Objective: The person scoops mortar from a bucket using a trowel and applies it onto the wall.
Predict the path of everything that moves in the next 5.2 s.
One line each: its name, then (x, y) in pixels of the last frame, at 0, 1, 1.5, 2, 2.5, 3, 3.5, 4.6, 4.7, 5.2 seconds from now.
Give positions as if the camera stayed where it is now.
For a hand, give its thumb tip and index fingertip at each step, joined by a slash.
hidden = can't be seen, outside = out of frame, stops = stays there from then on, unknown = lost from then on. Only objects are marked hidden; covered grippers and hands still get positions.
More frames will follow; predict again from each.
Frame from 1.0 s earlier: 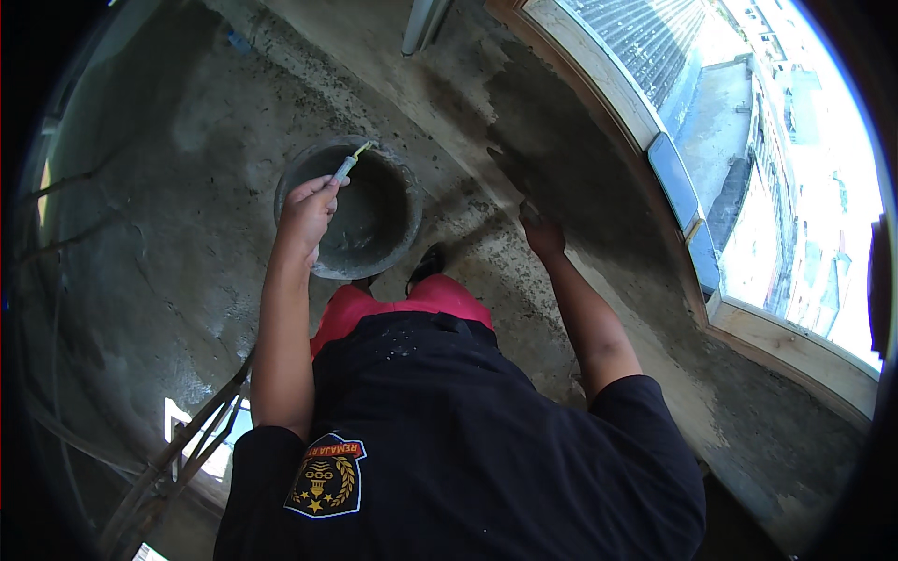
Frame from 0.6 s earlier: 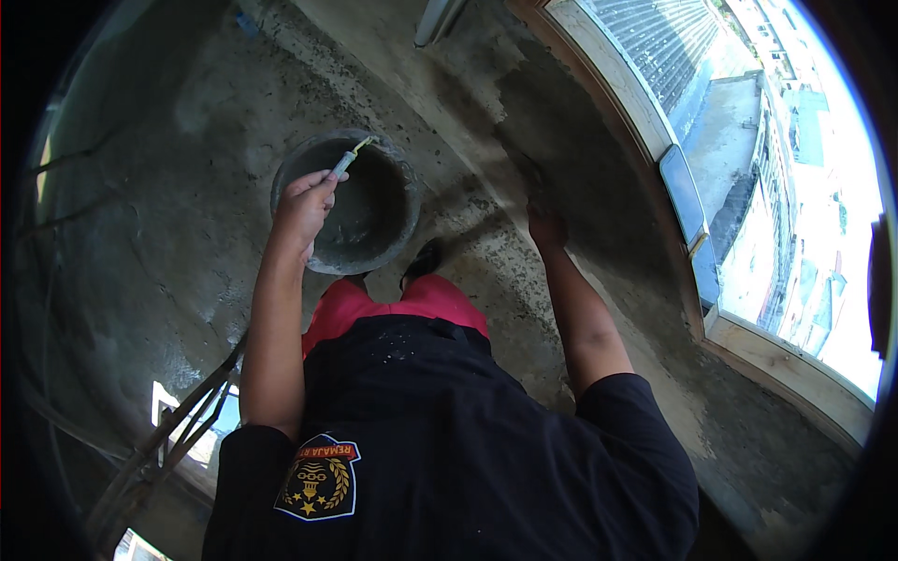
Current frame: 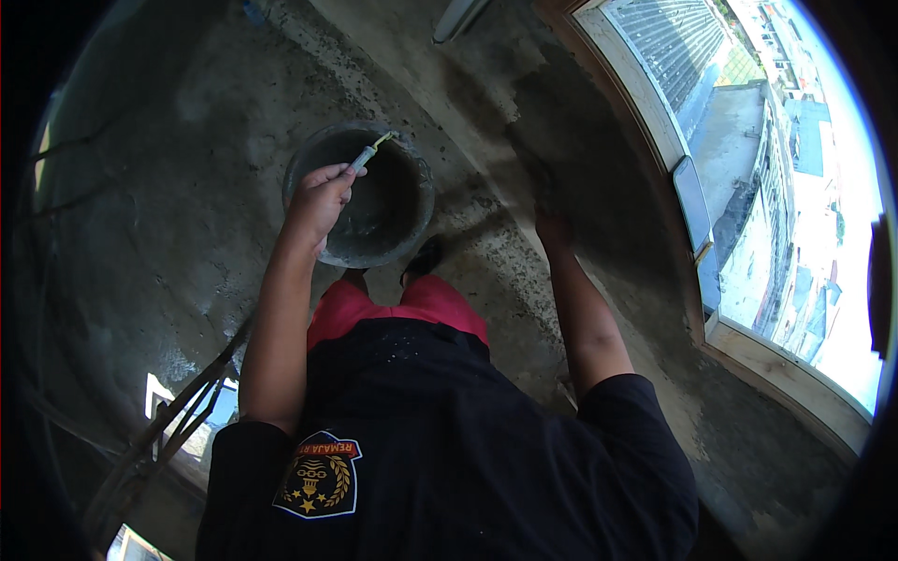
round mortar bucket with handle: (361, 196) (326, 188) (307, 184) (310, 189) (322, 195) (315, 182) (324, 191) (336, 211) stops
metal masonry trowel: (535, 170) (482, 183) (456, 181) (447, 170) (420, 212) (393, 213) (480, 199) (529, 174) stops
left hand: (351, 172)/(365, 175) (321, 150)/(330, 163) (283, 104)/(296, 118) (308, 116)/(318, 132) (317, 88)/(327, 101) (319, 106)/(337, 115) (307, 146)/(321, 151) (314, 195)/(327, 199) stops
right hand: (531, 212)/(545, 207) (536, 217)/(548, 202) (535, 200)/(533, 185) (525, 212)/(532, 195) (520, 218)/(509, 204) (476, 257)/(483, 230) (502, 263)/(516, 246) (531, 203)/(536, 214) stops

